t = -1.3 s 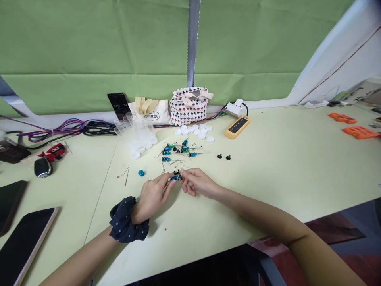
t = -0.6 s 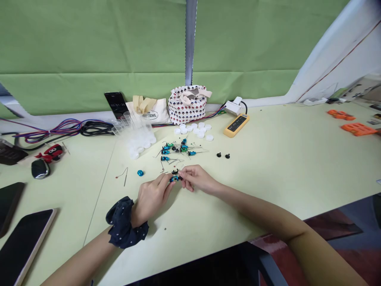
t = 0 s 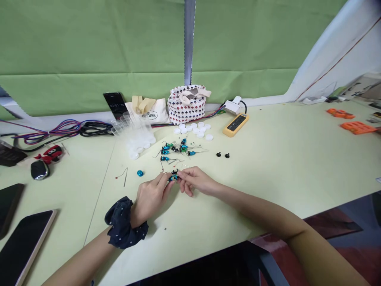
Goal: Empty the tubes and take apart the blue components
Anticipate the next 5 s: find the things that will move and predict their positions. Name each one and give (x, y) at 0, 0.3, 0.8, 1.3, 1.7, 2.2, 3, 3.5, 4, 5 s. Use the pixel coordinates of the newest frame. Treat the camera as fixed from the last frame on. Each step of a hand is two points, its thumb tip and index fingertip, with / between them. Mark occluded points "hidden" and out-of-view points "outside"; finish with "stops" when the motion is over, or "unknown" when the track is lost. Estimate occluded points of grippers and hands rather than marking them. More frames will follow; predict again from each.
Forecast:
small black cap: (179, 177) (179, 176) (176, 173) (176, 174) (176, 175) hidden hidden hidden (184, 176) (219, 154)
left hand: (172, 182)/(171, 176) (171, 183)/(171, 177) (171, 181)/(170, 175) (171, 181)/(172, 178) (170, 182)/(171, 177) (172, 180)/(173, 182) (171, 185)/(171, 185) (171, 183)/(170, 185) (169, 181)/(169, 183) (171, 178)/(173, 174)
right hand: (180, 172)/(178, 176) (180, 172)/(179, 174) (179, 180)/(178, 164) (179, 179)/(178, 177) (179, 171)/(178, 174) (177, 179)/(178, 177) (178, 178)/(176, 174) (177, 178)/(177, 177) (180, 168)/(181, 178) (190, 156)/(188, 155)

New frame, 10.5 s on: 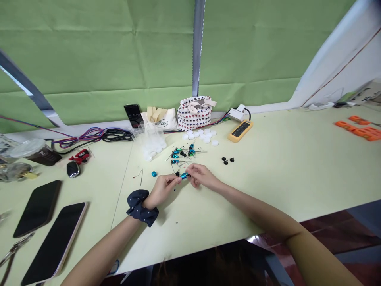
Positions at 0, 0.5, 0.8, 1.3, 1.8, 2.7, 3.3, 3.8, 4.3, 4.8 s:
small black cap: (189, 175) (188, 174) (188, 175) (188, 177) (188, 179) (206, 158) hidden hidden hidden (213, 159)
green metallic component: hidden hidden hidden hidden hidden (191, 153) (191, 153) (188, 160) (185, 167) (181, 176)
left hand: (181, 179)/(179, 187) (180, 178)/(179, 187) (181, 178)/(180, 187) (180, 177)/(179, 189) (180, 179)/(179, 190) (182, 183)/(180, 191) (180, 183)/(179, 184) (177, 181)/(180, 181) (171, 174)/(171, 171) (179, 181)/(180, 178)
right hand: (188, 173)/(187, 172) (187, 179)/(187, 170) (187, 175)/(186, 176) (192, 178)/(189, 182) (189, 176)/(188, 178) (202, 160)/(205, 160) (196, 154)/(192, 152) (191, 154)/(188, 156) (193, 145)/(188, 143) (184, 174)/(186, 174)

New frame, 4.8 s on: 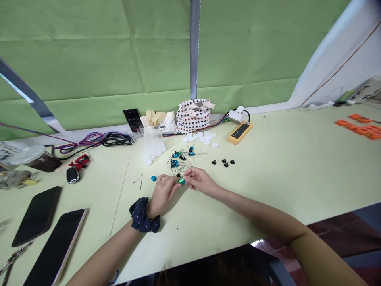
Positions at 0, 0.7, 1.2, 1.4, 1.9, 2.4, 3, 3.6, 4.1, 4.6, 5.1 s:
right hand: (184, 179)/(186, 179) (185, 186)/(185, 178) (187, 174)/(184, 176) (185, 184)/(184, 171) (186, 172)/(184, 179) (187, 184)/(185, 181) (189, 183)/(187, 185) (186, 182)/(185, 179) (184, 182)/(182, 179) (187, 171)/(187, 178) (186, 174)/(188, 183)

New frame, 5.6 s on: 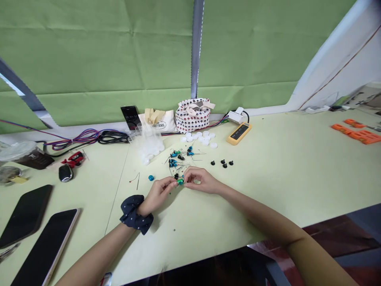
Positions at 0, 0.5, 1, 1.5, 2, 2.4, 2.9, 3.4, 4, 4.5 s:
small black cap: hidden hidden hidden hidden hidden (199, 164) hidden hidden hidden (211, 163)
blue metallic component: (190, 153) (190, 153) (190, 153) (190, 153) (190, 153) (190, 153) (190, 153) (187, 153) (190, 159) (181, 185)
left hand: (177, 183)/(178, 187) (178, 181)/(178, 188) (177, 182)/(178, 187) (176, 181)/(177, 186) (176, 180)/(178, 186) (179, 186)/(179, 187) (178, 188)/(179, 188) (174, 184)/(180, 182) (181, 184)/(178, 175) (181, 188)/(182, 183)
right hand: (186, 185)/(185, 185) (186, 185)/(183, 183) (185, 175)/(184, 175) (184, 178)/(185, 179) (186, 181)/(185, 180) (196, 168)/(196, 163) (205, 167)/(204, 169) (191, 155)/(186, 154) (192, 158)/(189, 155) (186, 186)/(184, 182)

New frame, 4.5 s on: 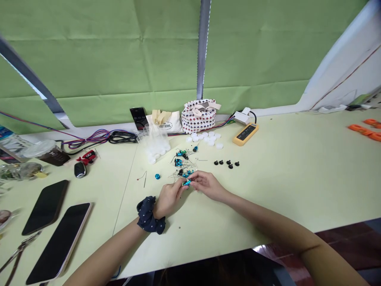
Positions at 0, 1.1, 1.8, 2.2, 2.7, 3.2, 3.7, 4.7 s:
right hand: (191, 184)/(189, 180) (190, 187)/(187, 170) (190, 182)/(188, 174) (192, 185)/(191, 178) (192, 177)/(190, 177) (192, 179)/(192, 182) (192, 180)/(188, 173) (193, 179)/(187, 176)

